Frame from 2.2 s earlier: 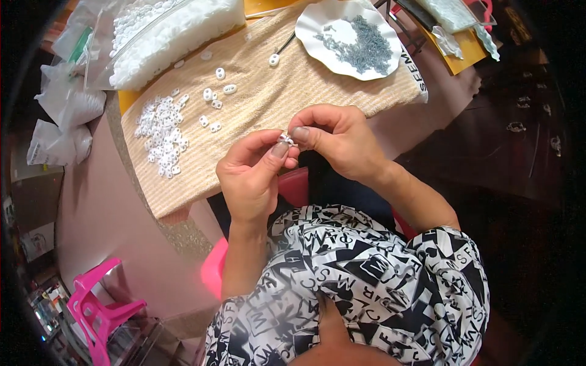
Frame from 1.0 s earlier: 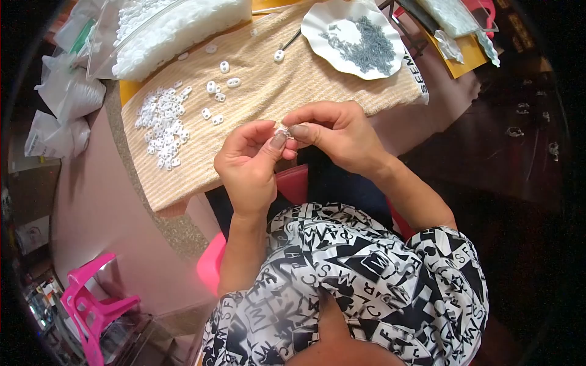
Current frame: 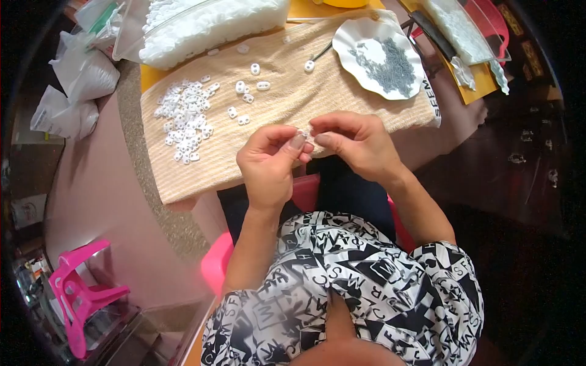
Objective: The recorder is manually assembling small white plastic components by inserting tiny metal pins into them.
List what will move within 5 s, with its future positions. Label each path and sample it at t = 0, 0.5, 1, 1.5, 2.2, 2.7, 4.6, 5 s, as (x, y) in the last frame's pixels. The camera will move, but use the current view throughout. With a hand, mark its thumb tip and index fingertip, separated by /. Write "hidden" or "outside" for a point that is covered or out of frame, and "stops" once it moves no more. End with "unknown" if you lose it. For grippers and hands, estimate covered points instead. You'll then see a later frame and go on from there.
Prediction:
flat white two-hole plastic insert: (303, 134) (229, 114) (266, 123) (302, 134) (310, 139) stops
white oval plastic housing: (263, 86) (283, 99) (308, 117) (328, 116) (323, 127) stops
left hand: (297, 136)/(294, 130) (228, 123)/(223, 109) (261, 126)/(260, 114) (296, 138)/(298, 126) (305, 141)/(304, 132) (306, 142)/(305, 133) stops
right hand: (322, 133)/(316, 126) (268, 88)/(266, 82) (314, 114)/(300, 109) (331, 119)/(319, 117) (328, 134)/(315, 124) (327, 137)/(316, 123) (326, 139)/(319, 125) (326, 136)/(321, 127)

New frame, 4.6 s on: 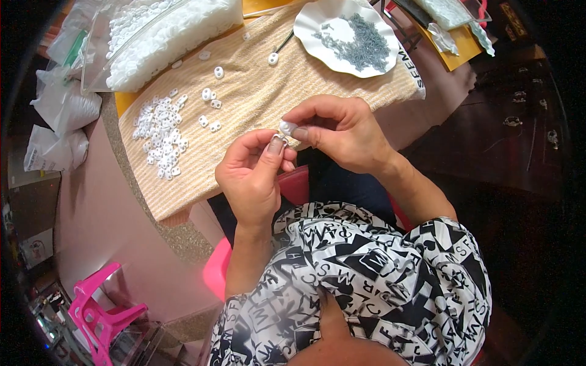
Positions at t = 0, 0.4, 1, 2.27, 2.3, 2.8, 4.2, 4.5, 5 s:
flat white two-hole plastic insert: (280, 138) (282, 139) (279, 138) (284, 157) (284, 157) (279, 141) hidden hidden hidden
white oval plastic housing: (287, 127) (289, 126) (283, 131) (286, 155) (286, 155) (280, 134) hidden hidden hidden
flat white two-hole plastic insert: (216, 103) (216, 103) (216, 103) (216, 103) (216, 103) (216, 103) hidden hidden (213, 126)
left hand: (276, 141)/(275, 132) (279, 142)/(277, 132) (278, 142)/(273, 130) (294, 162)/(279, 148) (294, 161)/(279, 148) (284, 157)/(269, 124) (205, 109)/(206, 101) (208, 122)/(207, 114) (211, 131)/(207, 122)
right hand: (296, 134)/(286, 120) (295, 130)/(289, 122) (294, 133)/(284, 123) (293, 157)/(286, 147) (293, 157)/(286, 148) (292, 136)/(279, 128) (350, 38)/(346, 34) (339, 36)/(338, 34) (339, 37)/(335, 35)

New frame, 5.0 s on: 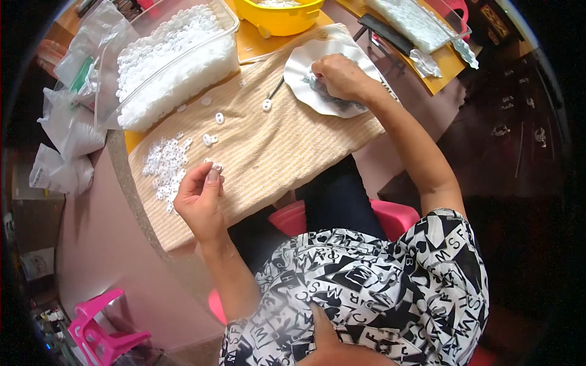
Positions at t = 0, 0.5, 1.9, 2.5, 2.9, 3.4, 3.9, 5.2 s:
flat white two-hole plastic insert: (217, 167) (226, 169) (278, 183) (280, 186) (276, 186) (268, 178) (218, 173) (272, 184)
white oval plastic housing: (207, 140) (207, 140) (207, 140) (207, 140) (207, 140) (207, 140) (207, 140) (287, 166)
left hand: (215, 171)/(211, 163) (226, 169)/(225, 159) (276, 186)/(270, 177) (279, 189)/(274, 182) (275, 188)/(271, 182) (270, 178)/(266, 174) (226, 175)/(221, 162) (271, 188)/(267, 173)
right hand: (325, 78)/(321, 76) (330, 71)/(330, 69) (285, 176)/(283, 167) (291, 180)/(288, 174) (284, 180)/(283, 172) (278, 173)/(277, 164) (240, 125)/(232, 118) (292, 167)/(284, 158)

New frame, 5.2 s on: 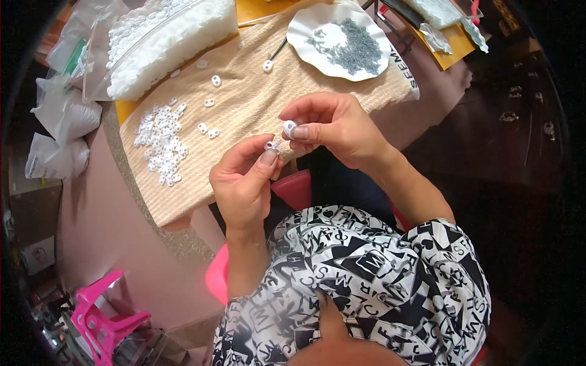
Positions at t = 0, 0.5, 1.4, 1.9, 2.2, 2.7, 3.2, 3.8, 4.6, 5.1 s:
flat white two-hole plastic insert: (272, 147) (272, 149) (275, 150) (278, 152) (281, 159) (287, 165) (279, 154) (270, 141) outside hidden
white oval plastic housing: (289, 128) (286, 136) (284, 141) (283, 144) (283, 150) (288, 161) (279, 150) (270, 136) outside hidden
left hand: (271, 154)/(267, 137) (271, 156)/(266, 138) (275, 155)/(271, 140) (280, 157)/(274, 142) (285, 163)/(276, 146) (293, 171)/(284, 154) (287, 163)/(276, 151) (273, 149)/(264, 131) (288, 141)/(273, 124) (282, 134)/(276, 125)

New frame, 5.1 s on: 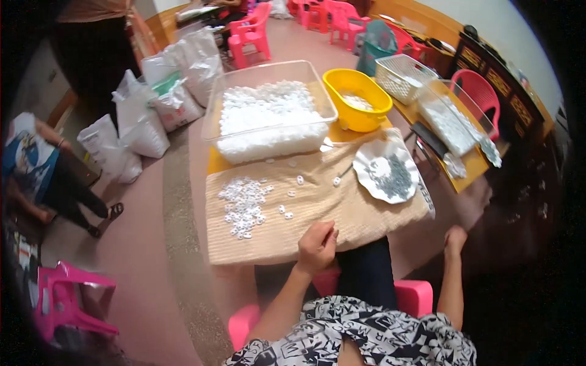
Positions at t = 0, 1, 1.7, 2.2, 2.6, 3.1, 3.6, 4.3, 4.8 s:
flat white two-hole plastic insert: (291, 193) (291, 193) (291, 193) (291, 193) (291, 193) (300, 192) (309, 191) (325, 196) (333, 225)
left hand: (338, 231)/(337, 223) (333, 238)/(332, 226) (334, 243)/(335, 233) (296, 228)/(296, 222) (284, 212)/(283, 203) (290, 196)/(288, 195) (308, 194)/(305, 193) (319, 197)/(322, 191) (333, 227)/(331, 220)
right hand: (455, 228)/(453, 230) (363, 228)/(356, 231) (415, 267)/(412, 267) (452, 208)/(450, 204) (407, 189)/(403, 181) (377, 173)/(376, 170) (381, 169)/(381, 170) (356, 191)/(352, 189) (344, 217)/(340, 218)

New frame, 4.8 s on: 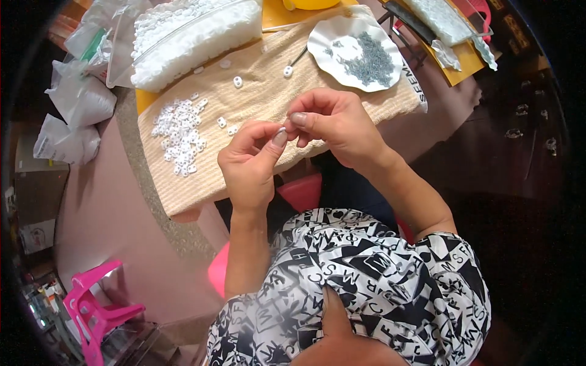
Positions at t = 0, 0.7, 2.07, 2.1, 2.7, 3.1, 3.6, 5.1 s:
tiny metal spring pin: (288, 120) (288, 126) (287, 123) (287, 122) (296, 123) (294, 125) (295, 135) (289, 136)
right hand: (295, 117)/(291, 119) (295, 125)/(289, 126) (294, 121)/(285, 122) (294, 122)/(285, 122) (303, 121)/(300, 121) (302, 129)/(293, 119) (299, 131)/(296, 118) (299, 134)/(291, 121)

